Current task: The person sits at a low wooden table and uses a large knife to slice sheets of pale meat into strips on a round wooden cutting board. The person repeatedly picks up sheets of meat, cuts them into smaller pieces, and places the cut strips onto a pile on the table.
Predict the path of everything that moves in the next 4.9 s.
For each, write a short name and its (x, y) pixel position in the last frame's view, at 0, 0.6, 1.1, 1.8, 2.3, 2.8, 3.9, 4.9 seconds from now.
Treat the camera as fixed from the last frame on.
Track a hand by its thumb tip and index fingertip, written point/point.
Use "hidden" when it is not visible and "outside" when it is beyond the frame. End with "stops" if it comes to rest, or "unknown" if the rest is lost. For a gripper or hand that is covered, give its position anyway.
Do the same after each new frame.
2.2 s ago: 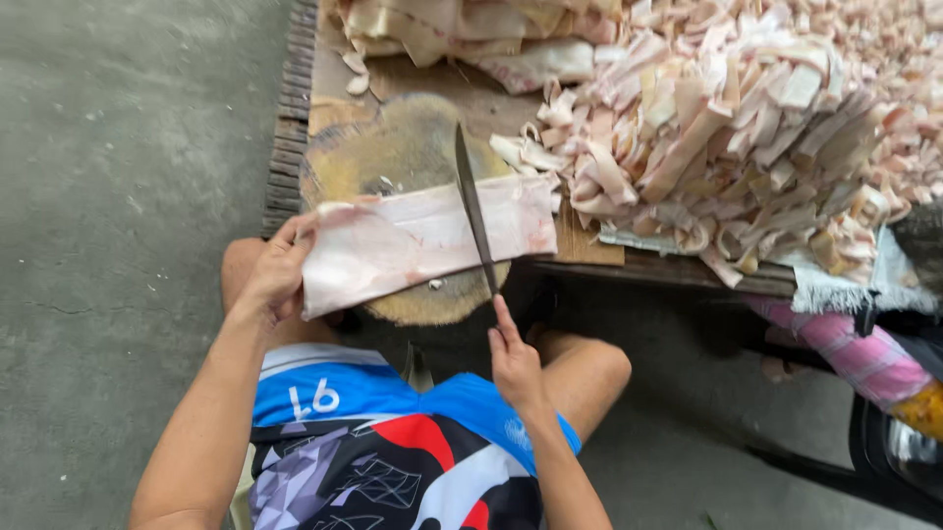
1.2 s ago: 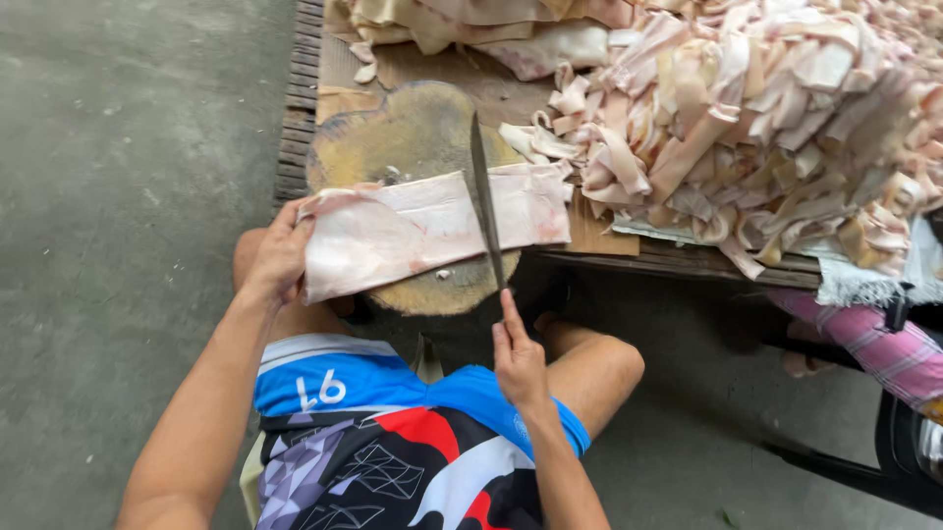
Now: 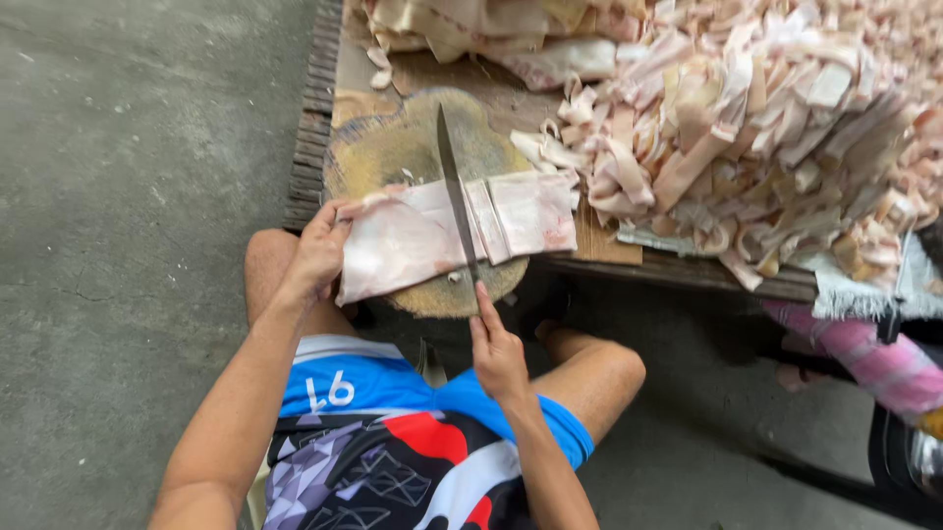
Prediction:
large knife: (458, 203) (464, 223) (434, 204) (456, 207) (416, 207) (486, 247) (508, 237) (542, 258)
folded sheet of pale meat: (415, 238) (412, 241) (396, 235) (396, 230) (390, 237) (400, 245) (413, 245) (434, 248)
pale meat strip: (488, 221) (488, 221) (488, 221) (488, 221) (488, 221) (488, 221) (533, 223) (565, 196)
left hand: (351, 215)/(362, 203) (351, 215)/(361, 208) (348, 212)/(356, 207) (353, 220)/(359, 213) (355, 218)/(358, 213) (354, 223)/(358, 219) (377, 224)/(371, 213) (384, 224)/(391, 223)
right hand: (473, 320)/(481, 281) (484, 334)/(490, 297) (461, 322)/(467, 282) (481, 336)/(489, 298) (442, 332)/(450, 291) (469, 359)/(485, 327) (500, 341)/(515, 311) (542, 374)/(552, 337)

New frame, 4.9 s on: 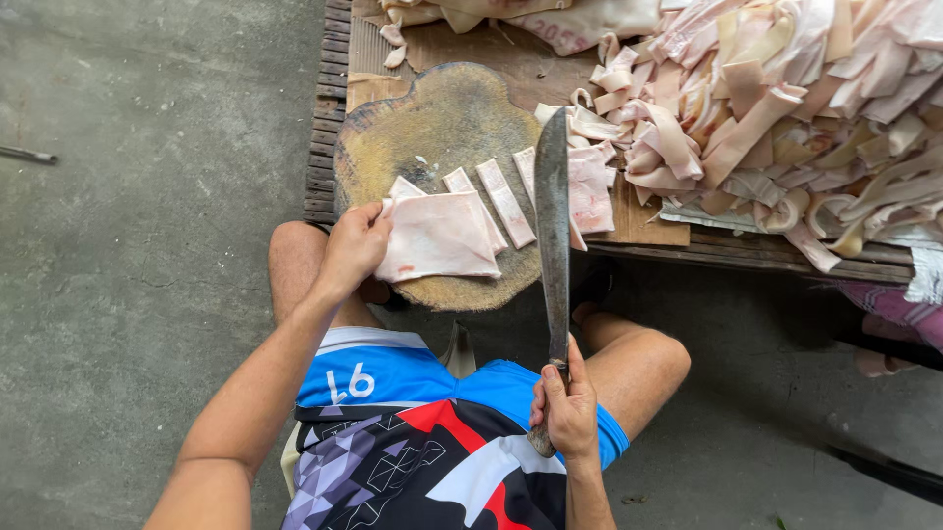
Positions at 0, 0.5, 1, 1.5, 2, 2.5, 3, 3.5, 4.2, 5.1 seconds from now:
large knife: (554, 247) (504, 251) (513, 253) (519, 252) (612, 231) (659, 211) (637, 243) (648, 258) (564, 190) (455, 202)
folded sheet of pale meat: (438, 236) (446, 239) (454, 218) (454, 218) (474, 209) (430, 210) (465, 170) (544, 133) (414, 221) (413, 215)
wide end piece of meat: (589, 191) (589, 191) (589, 191) (589, 191) (589, 191) (589, 191) (589, 191) (603, 189) (518, 197) (518, 197)
pale meat strip: (528, 171) (528, 171) (528, 171) (528, 171) (528, 171) (528, 171) (528, 171) (569, 202) (484, 167) (484, 167)
pale meat strip: (505, 203) (505, 203) (505, 203) (505, 203) (505, 203) (505, 203) (505, 203) (551, 212) hidden hidden
pale meat strip: (476, 206) (476, 206) (476, 206) (476, 206) (476, 206) (476, 206) (476, 206) (533, 209) hidden hidden
tan meat strip: (405, 190) (433, 183) (445, 154) (473, 100) (648, 148) (655, 111) (613, 150) (606, 135) stops
left hand: (385, 210)/(395, 208) (446, 191)/(417, 174) (442, 159)/(445, 144) (472, 100)/(482, 93) (437, 198)/(417, 192) (394, 196)/(406, 178) (429, 153)/(438, 146) (522, 115)/(527, 108) (369, 208)/(370, 198) (360, 204)/(364, 202)
right hand: (547, 371)/(562, 332) (508, 368)/(519, 333) (517, 368)/(523, 335) (526, 368)/(531, 334) (575, 335)/(595, 304) (646, 321)/(676, 286) (653, 342)/(667, 302) (678, 363)/(683, 315) (542, 346)/(557, 301) (473, 330)/(482, 289)

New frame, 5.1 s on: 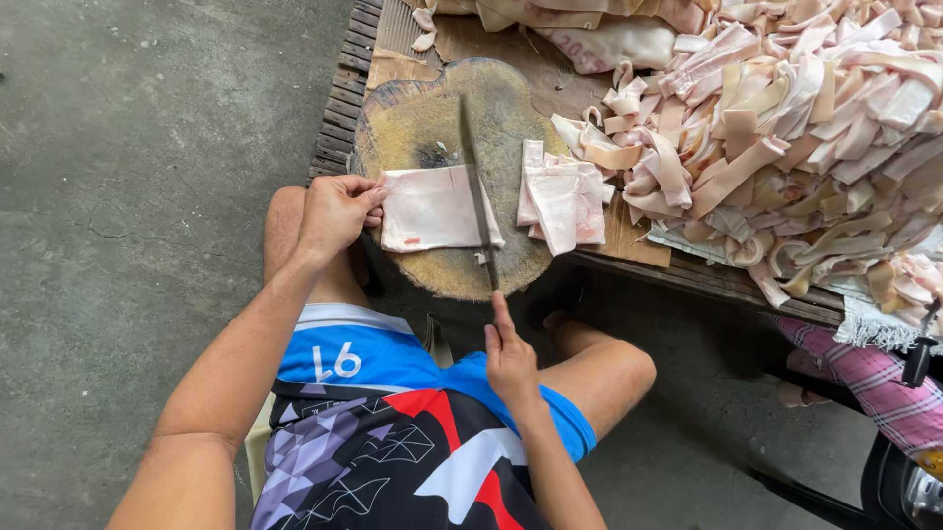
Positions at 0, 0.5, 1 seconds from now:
large knife: (480, 199) (476, 178) (756, 214)
right hand: (487, 323)/(500, 285) (491, 327)/(507, 288) (573, 393)/(570, 368)

